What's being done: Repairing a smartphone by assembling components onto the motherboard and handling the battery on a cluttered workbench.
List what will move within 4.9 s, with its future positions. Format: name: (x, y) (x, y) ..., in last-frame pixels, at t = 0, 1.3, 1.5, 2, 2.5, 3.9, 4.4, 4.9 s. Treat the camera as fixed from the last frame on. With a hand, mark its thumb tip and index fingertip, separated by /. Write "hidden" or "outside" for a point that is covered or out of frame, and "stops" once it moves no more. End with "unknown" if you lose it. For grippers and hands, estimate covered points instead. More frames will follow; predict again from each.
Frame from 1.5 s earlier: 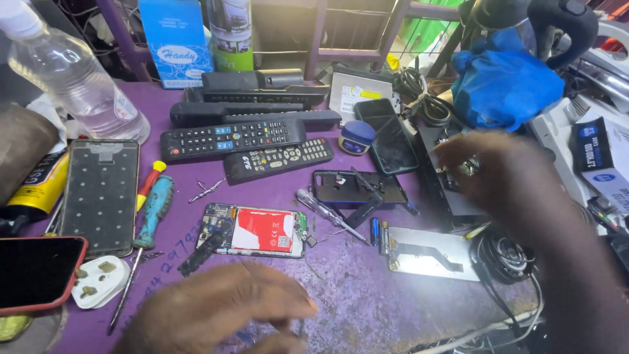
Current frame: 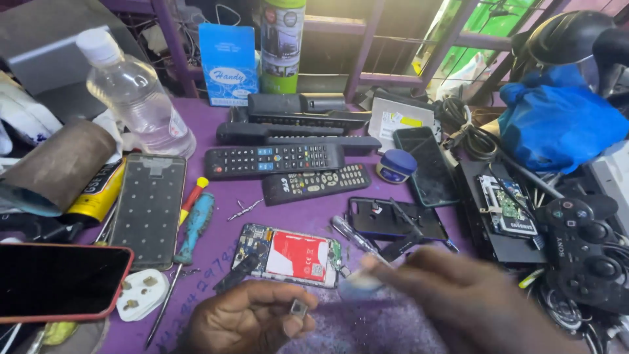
small square phone speaker component: (299, 309) (289, 307) (290, 309) (290, 313) (291, 317) (291, 308) (291, 311) (272, 298)
white toothbrush with blue bristles: (362, 283) (311, 314) (304, 312) (302, 305) (314, 341) (311, 312) (314, 340) outside
left hand: (300, 321)/(303, 299) (288, 324)/(287, 300) (292, 328)/(292, 301) (299, 328)/(298, 310) (289, 326)/(299, 309) (290, 325)/(286, 301) (292, 328)/(286, 304) (271, 312)/(268, 291)
right hand: (332, 264)/(306, 202) (347, 348)/(320, 315) (341, 347)/(315, 315) (337, 342)/(313, 308) (338, 345)/(320, 337) (350, 333)/(321, 311) outside/(324, 340) outside/(308, 351)

